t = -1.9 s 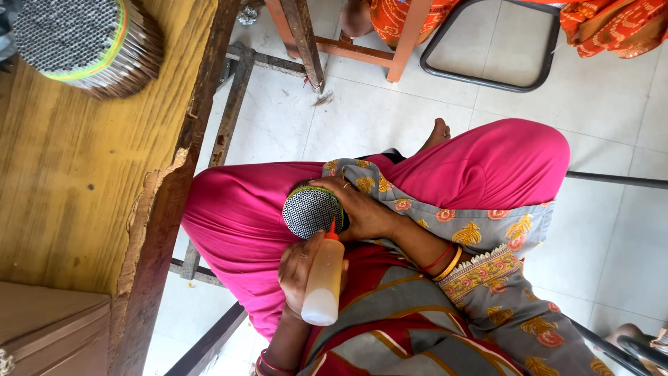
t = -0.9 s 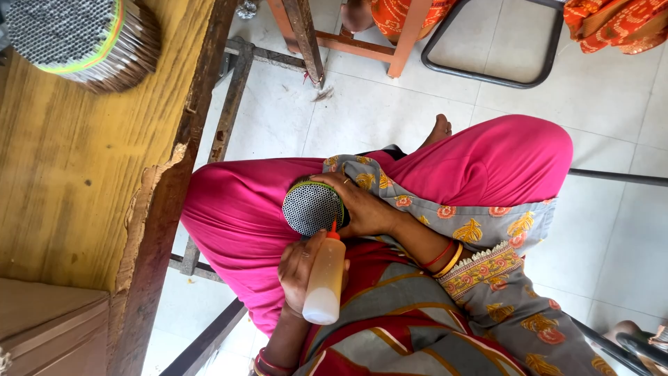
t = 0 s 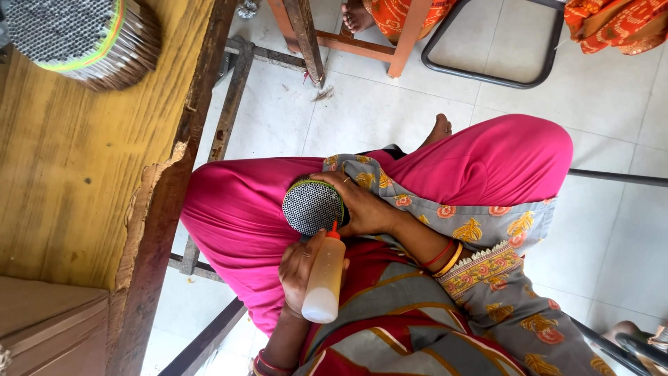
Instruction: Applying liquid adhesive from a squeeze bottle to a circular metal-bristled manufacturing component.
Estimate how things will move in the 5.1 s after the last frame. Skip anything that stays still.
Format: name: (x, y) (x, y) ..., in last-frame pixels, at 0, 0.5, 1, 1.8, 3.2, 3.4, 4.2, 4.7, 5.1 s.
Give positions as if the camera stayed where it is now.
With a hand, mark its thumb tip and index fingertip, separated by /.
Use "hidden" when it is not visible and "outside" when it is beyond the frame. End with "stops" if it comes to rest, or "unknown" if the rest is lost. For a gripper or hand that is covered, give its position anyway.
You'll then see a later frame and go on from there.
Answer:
squeeze bottle with red nozzle: (324, 277) (324, 280) (324, 282) (325, 283) (314, 264) stops
left hand: (348, 256)/(325, 239) (348, 258)/(327, 242) (348, 261)/(325, 244) (348, 264)/(328, 244) (337, 242)/(308, 219) (337, 240)/(311, 218) (338, 243)/(310, 224) stops

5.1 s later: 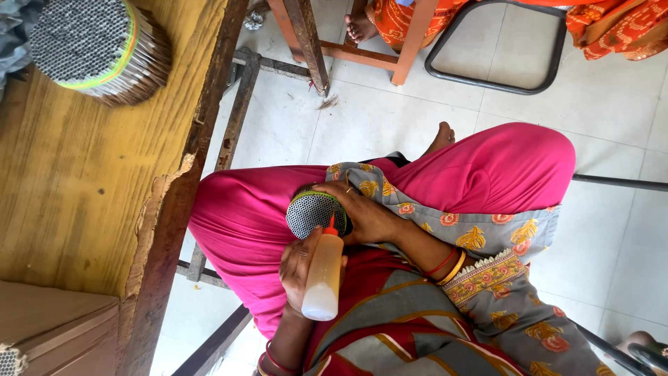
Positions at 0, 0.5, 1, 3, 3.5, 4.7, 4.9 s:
squeeze bottle with red nozzle: (324, 275) (324, 278) (325, 278) (315, 241) (328, 278) (335, 275) (333, 274)
round banded bundle of metal tubes: (315, 213) (316, 213) (316, 212) (299, 203) (320, 206) stops
left hand: (346, 253)/(321, 235) (347, 255)/(321, 236) (347, 258)/(325, 241) (350, 263)/(332, 246) (352, 258)/(324, 233) (356, 255)/(330, 233) (355, 255)/(330, 234)
right hand: (332, 249)/(314, 187) (333, 248)/(315, 186) (333, 247)/(315, 185) (319, 228)/(306, 178) (334, 235)/(326, 176) stops

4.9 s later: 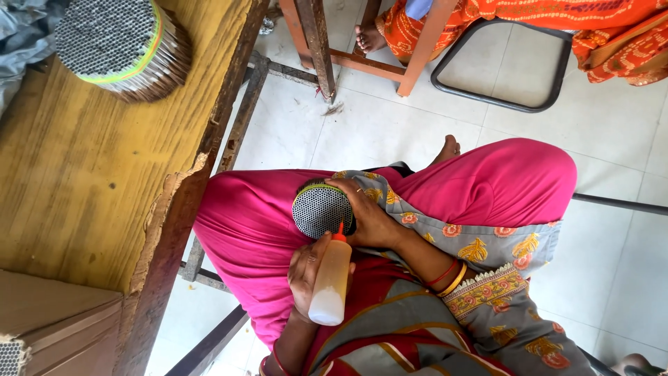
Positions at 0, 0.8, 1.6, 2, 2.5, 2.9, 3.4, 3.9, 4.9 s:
squeeze bottle with red nozzle: (331, 280) (333, 284) (331, 288) (329, 290) (330, 292) (329, 292) (329, 294) (328, 300) outside
left hand: (353, 261)/(329, 240) (353, 266)/(328, 241) (352, 268)/(331, 249) (352, 270)/(329, 247) (353, 272)/(331, 250) (352, 274)/(327, 248) (352, 276)/(325, 248) (349, 283)/(324, 257) outside
right hand: (331, 244)/(326, 180) (330, 247)/(325, 179) (328, 244)/(324, 176) (329, 245)/(325, 178) (328, 245)/(325, 177) (327, 246)/(325, 176) (326, 248)/(326, 176) (327, 252)/(327, 180) outside

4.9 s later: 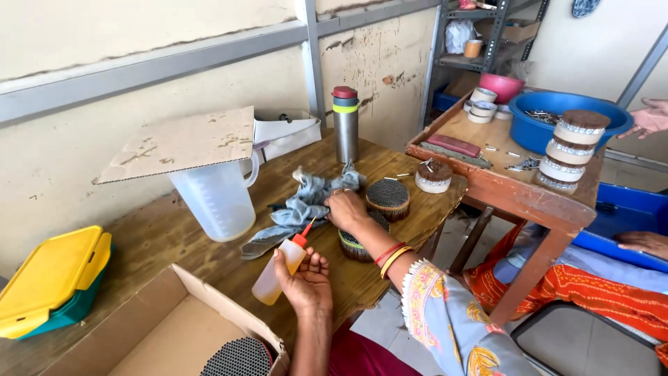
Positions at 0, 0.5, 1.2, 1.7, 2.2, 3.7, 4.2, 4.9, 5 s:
squeeze bottle with red nozzle: (280, 270) (308, 286) (353, 311) outside outside outside outside stops
left hand: (275, 251)/(297, 244) (289, 248)/(311, 244) (355, 300)/(382, 297) outside outside outside outside stops
right hand: (326, 209)/(325, 191) (299, 222)/(289, 225) (399, 247)/(407, 210) outside outside outside stops

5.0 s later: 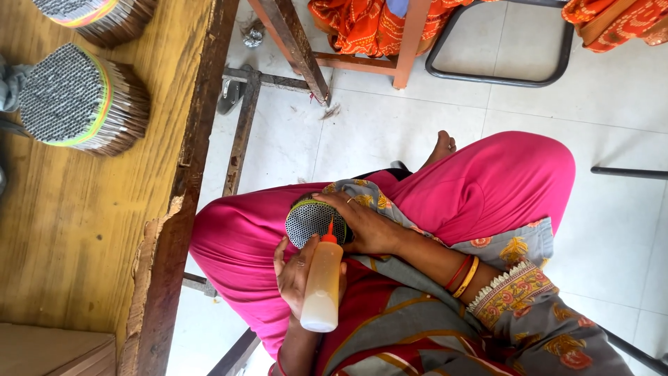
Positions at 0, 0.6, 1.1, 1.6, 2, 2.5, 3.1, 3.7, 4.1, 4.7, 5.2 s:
squeeze bottle with red nozzle: (323, 284) (322, 286) (322, 289) (323, 290) (323, 292) (323, 294) stops
left hand: (342, 259)/(323, 248) (343, 261)/(322, 249) (343, 263)/(318, 248) (343, 264)/(320, 251) (343, 267)/(319, 251) (343, 268)/(317, 251) (344, 270)/(320, 252) (346, 271)/(319, 252) stops

